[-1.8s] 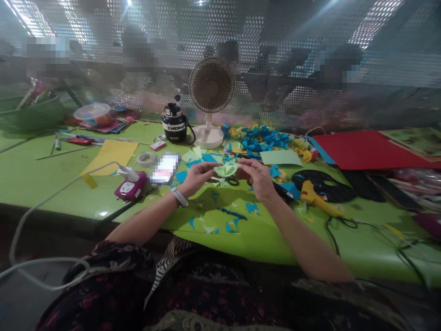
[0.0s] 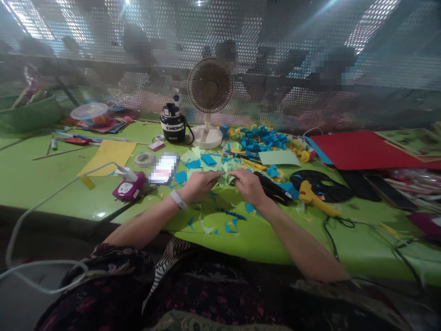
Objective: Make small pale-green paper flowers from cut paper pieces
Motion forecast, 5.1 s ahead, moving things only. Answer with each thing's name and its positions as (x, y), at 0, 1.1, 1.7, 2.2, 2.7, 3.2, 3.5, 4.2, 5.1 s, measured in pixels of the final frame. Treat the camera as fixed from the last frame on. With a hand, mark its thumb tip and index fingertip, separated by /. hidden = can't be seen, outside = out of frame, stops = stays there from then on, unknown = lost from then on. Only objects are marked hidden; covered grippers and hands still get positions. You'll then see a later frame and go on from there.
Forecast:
left hand: (216, 180)/(224, 173) (219, 182)/(219, 183) (218, 185)/(218, 185) (218, 189)/(224, 173) unknown
right hand: (233, 177)/(225, 176) (228, 181)/(226, 185) (228, 183)/(225, 186) (225, 187)/(216, 177) (223, 179)/(215, 176) (228, 177)/(224, 177) stops

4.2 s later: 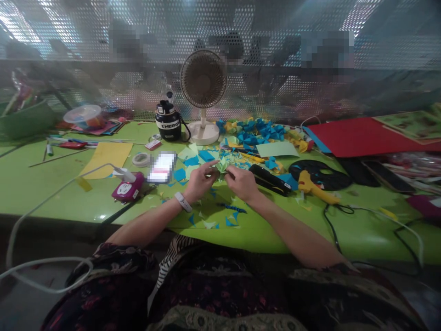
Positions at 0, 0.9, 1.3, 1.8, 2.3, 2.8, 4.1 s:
pale-green paper flower: (222, 166) (222, 168) (222, 168) (217, 184) stops
black-handled scissors: (228, 170) (228, 170) (228, 170) (228, 170) (228, 170) (226, 170) (234, 162)
small pale-green paper piece: hidden hidden hidden hidden hidden (215, 174) (211, 152)
left hand: (217, 174)/(218, 164) (218, 173)/(217, 178) (216, 170)/(213, 175) (202, 161)/(202, 162) (215, 180)/(213, 175) (213, 182)/(215, 172) (213, 145)/(202, 148)
right hand: (227, 174)/(224, 177) (227, 173)/(223, 175) (231, 168)/(226, 169) (226, 187)/(222, 187) (258, 157)/(253, 162) (233, 178)/(230, 177) (234, 162)/(239, 164)

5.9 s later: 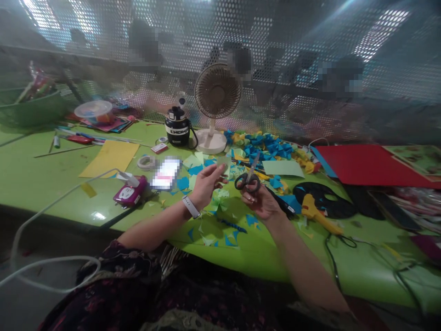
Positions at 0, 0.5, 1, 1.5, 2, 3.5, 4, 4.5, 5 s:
black-handled scissors: (249, 178) (253, 175) (243, 183) (244, 195) stops
small pale-green paper piece: (223, 165) (224, 168) (221, 166) (221, 171) (221, 173) (223, 177) stops
left hand: (228, 166)/(222, 170) (232, 173)/(219, 175) (231, 171)/(216, 176) (229, 175)/(216, 180) (230, 178)/(222, 184) (232, 184)/(225, 188) (233, 184)/(226, 188) (232, 182)/(225, 188) (229, 176)/(219, 187)
right hand: (244, 188)/(243, 183) (241, 187)/(248, 182) (235, 194)/(243, 187) (236, 201)/(245, 200) (234, 206)/(244, 205) stops

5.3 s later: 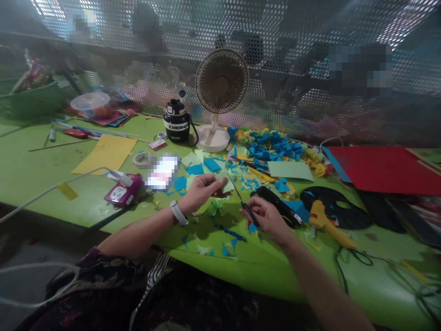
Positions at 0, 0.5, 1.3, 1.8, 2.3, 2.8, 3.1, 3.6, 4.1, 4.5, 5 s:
black-handled scissors: (244, 204) (243, 204) (242, 203) (242, 203) (238, 204) (247, 193) (238, 167) (230, 161) (235, 167) stops
small pale-green paper piece: (225, 181) (225, 182) (226, 185) (227, 184) (224, 187) (213, 180) (211, 178) (211, 177) (218, 175) (214, 178) (221, 181)
left hand: (229, 180)/(218, 191) (229, 181)/(218, 191) (232, 183)/(220, 195) (229, 182)/(223, 188) (224, 183)/(229, 175) (217, 174)/(216, 167) (217, 171)/(216, 165) (218, 171)/(217, 166) (224, 178)/(220, 168) (221, 177)/(219, 174) (223, 183)/(225, 180)
right hand: (236, 213)/(248, 212) (236, 214)/(247, 213) (235, 212)/(246, 213) (235, 212)/(246, 213) (232, 212)/(243, 214) (244, 197)/(245, 205) (235, 174)/(244, 176) (232, 167)/(233, 170) (229, 184)/(227, 185) (234, 182)/(230, 183) (234, 182)/(230, 184)

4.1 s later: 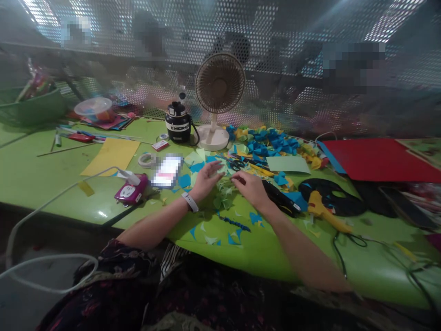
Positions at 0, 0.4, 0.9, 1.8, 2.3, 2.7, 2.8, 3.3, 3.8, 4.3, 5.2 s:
small pale-green paper piece: (220, 171) (217, 174) (224, 177) (231, 183) (229, 180) (230, 182) (231, 181) (230, 176) (229, 176) (223, 159) (212, 149)
black stapler: (281, 198) (281, 198) (281, 198) (281, 198) (281, 198) (281, 198) (278, 196) (269, 193) (255, 186) stops
left hand: (226, 173)/(222, 165) (224, 173)/(222, 170) (226, 179)/(227, 175) (235, 188)/(233, 190) (232, 180)/(229, 182) (234, 181)/(229, 182) (233, 181)/(229, 181) (232, 178)/(228, 179) (231, 179)/(228, 179) (225, 168)/(223, 169) (214, 155)/(213, 157)
right hand: (231, 180)/(230, 181) (236, 177)/(233, 179) (236, 178)/(233, 180) (234, 173)/(235, 169) unknown

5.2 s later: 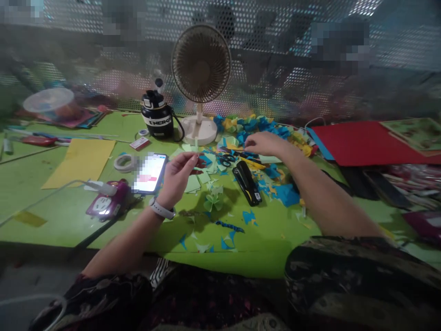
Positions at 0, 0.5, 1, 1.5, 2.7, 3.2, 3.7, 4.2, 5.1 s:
small pale-green paper piece: (196, 148) (215, 166) (217, 167) (211, 162) (199, 151) (203, 153) (206, 157) (195, 149) (148, 122)
black stapler: (247, 182) (247, 182) (247, 182) (246, 182) (251, 207) stops
pale-green paper sheet: (271, 157) (271, 157) (271, 157) (271, 157) (271, 157) (287, 158) (284, 155) (288, 122) (251, 158)
yellow utility knife: (253, 163) (253, 163) (253, 163) (253, 163) (249, 163) (246, 171) stops
left hand: (198, 155)/(199, 156) (217, 172)/(215, 173) (219, 176)/(216, 176) (214, 170)/(212, 170) (201, 158)/(201, 158) (205, 162)/(205, 162) (209, 165)/(207, 166) (196, 154)/(197, 154) (146, 129)/(150, 129)
right hand: (246, 151)/(246, 150) (271, 175)/(275, 169) (272, 170)/(270, 160) (246, 188)/(251, 185) (254, 171)/(253, 166) (269, 172)/(267, 159) (283, 156)/(282, 153) (286, 124)/(286, 121) (264, 132)/(268, 122)

